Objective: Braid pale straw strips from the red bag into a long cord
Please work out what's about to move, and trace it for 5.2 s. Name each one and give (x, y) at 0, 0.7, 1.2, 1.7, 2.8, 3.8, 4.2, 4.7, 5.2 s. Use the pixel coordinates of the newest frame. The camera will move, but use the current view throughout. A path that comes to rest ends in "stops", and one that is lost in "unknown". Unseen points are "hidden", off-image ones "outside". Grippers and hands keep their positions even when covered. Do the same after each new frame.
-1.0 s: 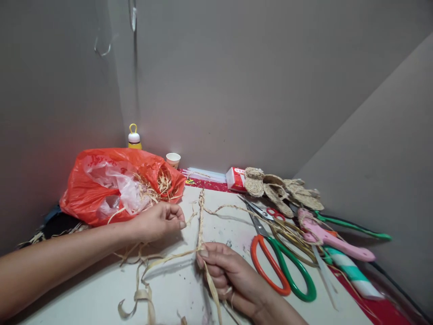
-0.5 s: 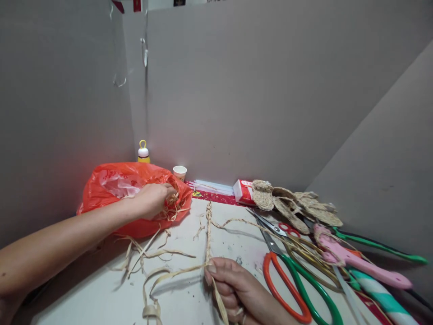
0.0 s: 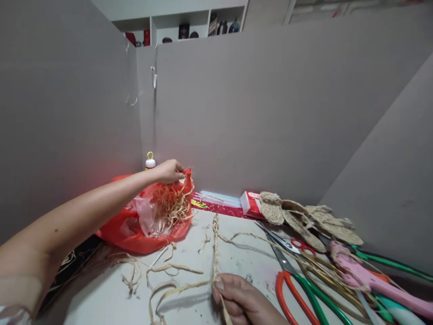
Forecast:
tangle of pale straw strips: (173, 204) (173, 204) (170, 210) (165, 218) hidden (171, 225) (172, 221) (170, 215) (168, 219)

